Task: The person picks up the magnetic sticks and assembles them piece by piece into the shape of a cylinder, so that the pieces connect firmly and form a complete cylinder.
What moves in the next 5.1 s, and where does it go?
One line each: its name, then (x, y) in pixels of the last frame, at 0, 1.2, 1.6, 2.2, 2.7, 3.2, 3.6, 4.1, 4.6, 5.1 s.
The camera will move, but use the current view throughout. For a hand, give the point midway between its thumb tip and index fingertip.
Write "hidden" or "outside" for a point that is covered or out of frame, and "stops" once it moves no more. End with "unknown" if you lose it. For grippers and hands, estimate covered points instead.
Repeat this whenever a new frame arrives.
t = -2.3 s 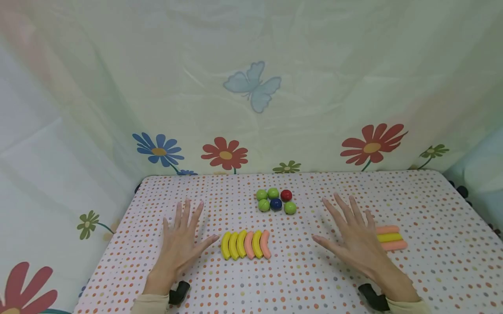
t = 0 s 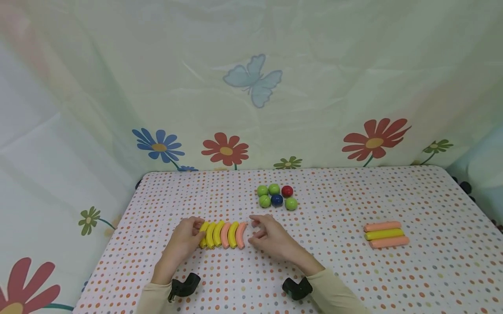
pink curved magnetic stick: (240, 235) (251, 237) (255, 239) (259, 238) (267, 237) (269, 235) (270, 236) (278, 233) (297, 228) (299, 226)
green magnetic ball: (292, 203) (292, 205) (294, 212) (294, 219) (284, 237) (282, 236) (284, 237) (297, 234) (316, 230) (318, 229)
left hand: (214, 227) (263, 236) (270, 241) (272, 240) (281, 238) (281, 237) (281, 238) (276, 219) (278, 201) (280, 206)
right hand: (261, 229) (301, 207) (303, 212) (302, 221) (292, 240) (291, 238) (291, 239) (302, 236) (321, 233) (324, 231)

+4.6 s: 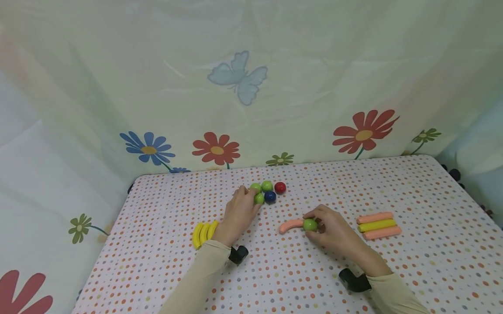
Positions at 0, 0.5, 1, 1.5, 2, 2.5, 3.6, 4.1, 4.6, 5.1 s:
pink curved magnetic stick: (291, 224) (293, 223) (294, 221) (294, 220) (292, 220) (291, 223) (303, 225) (301, 224) stops
yellow curved magnetic stick: (226, 231) (226, 231) (226, 231) (226, 231) (226, 231) (226, 231) (239, 231) (260, 229) (269, 225) (268, 225)
green magnetic ball: (310, 225) (312, 224) (312, 224) (313, 225) (309, 228) (306, 239) (316, 245) (313, 245) stops
green magnetic ball: (259, 198) (260, 203) (263, 221) (273, 228) (275, 225) (276, 225) (285, 222) (284, 221) stops
left hand: (271, 198) (274, 203) (278, 222) (287, 228) (290, 227) (290, 226) (249, 232) (270, 230) (278, 228) (277, 227)
right hand: (315, 228) (318, 226) (318, 227) (319, 226) (314, 228) (302, 224) (312, 225) (309, 225) stops

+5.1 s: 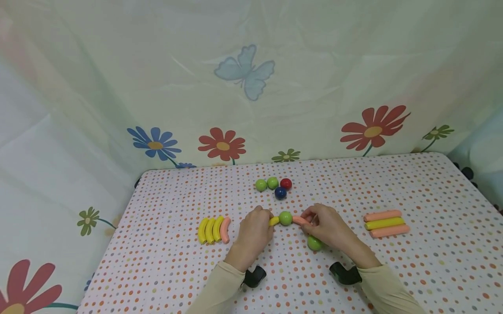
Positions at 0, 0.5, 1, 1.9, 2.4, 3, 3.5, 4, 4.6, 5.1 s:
pink curved magnetic stick: (303, 222) (301, 223) hidden hidden (327, 246) (326, 245) (323, 242) (317, 243) stops
yellow curved magnetic stick: (273, 222) (274, 222) (274, 222) (280, 221) (289, 222) (293, 217) (294, 213) stops
green magnetic ball: (315, 242) (316, 246) (315, 247) (320, 253) (325, 261) (322, 260) (314, 256) (305, 255) (297, 258) (297, 257)
green magnetic ball: (285, 218) (286, 220) (286, 219) (296, 220) (310, 222) (313, 220) (312, 219) (307, 219) (305, 226) (303, 228)
dark blue magnetic ball: (281, 193) (281, 193) (281, 193) (281, 193) (283, 195) (273, 205) (271, 217) stops
left hand: (282, 224) (283, 225) (283, 225) (288, 202) (294, 195) (288, 205) (283, 218) (287, 217) (289, 217) (262, 215)
right hand: (312, 223) (302, 221) (292, 222) (302, 223) (314, 226) (318, 223) (319, 220) (315, 219) (313, 218) (304, 215)

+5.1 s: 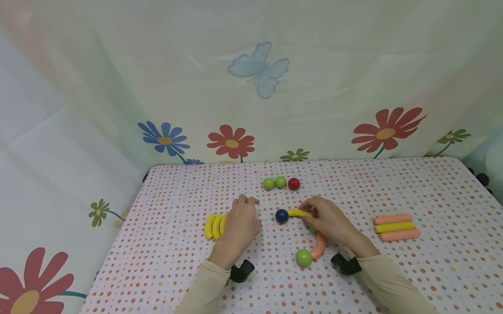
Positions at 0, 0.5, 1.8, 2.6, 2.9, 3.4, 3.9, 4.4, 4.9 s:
pink curved magnetic stick: (320, 246) (322, 247) (322, 249) (300, 250) (291, 247) (284, 245) (290, 253) stops
yellow curved magnetic stick: (299, 213) (304, 213) (310, 212) (307, 221) stops
green magnetic ball: (303, 257) (304, 258) (303, 259) (287, 247) (280, 242) (275, 240) (271, 241) stops
left hand: (269, 214) (252, 219) (287, 218) (290, 216) (290, 216) (289, 215) (290, 218) stops
right hand: (312, 215) (318, 216) (315, 216) (296, 248) (287, 244) (284, 240) (296, 215) stops

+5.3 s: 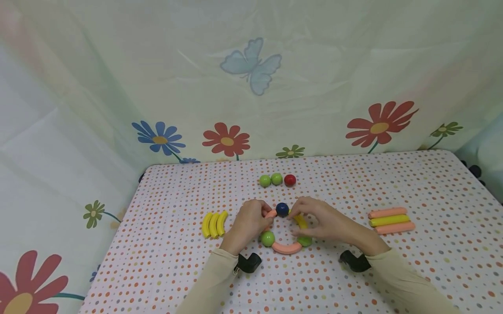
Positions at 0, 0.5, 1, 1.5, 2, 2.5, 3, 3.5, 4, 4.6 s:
pink straight magnetic stick: (387, 212) (387, 212) (387, 212) (385, 211) (383, 211) (360, 206) (292, 191) (283, 193) stops
right hand: (302, 228) (314, 243) (313, 242) (369, 212) (387, 213) (361, 208) (301, 190) (293, 189) (293, 193) (333, 195)

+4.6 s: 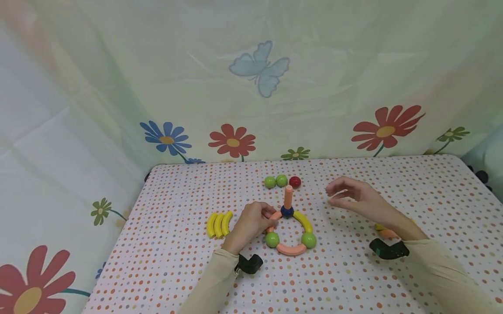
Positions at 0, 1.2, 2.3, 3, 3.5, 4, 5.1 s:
yellow straight magnetic stick: (380, 227) (355, 218) (312, 226) stops
pink straight magnetic stick: (390, 234) (390, 234) (390, 234) (390, 234) (401, 232) (390, 227) (270, 227)
right hand: (339, 197) (358, 222) (323, 224) (347, 221) (404, 235) (392, 226) (276, 226)

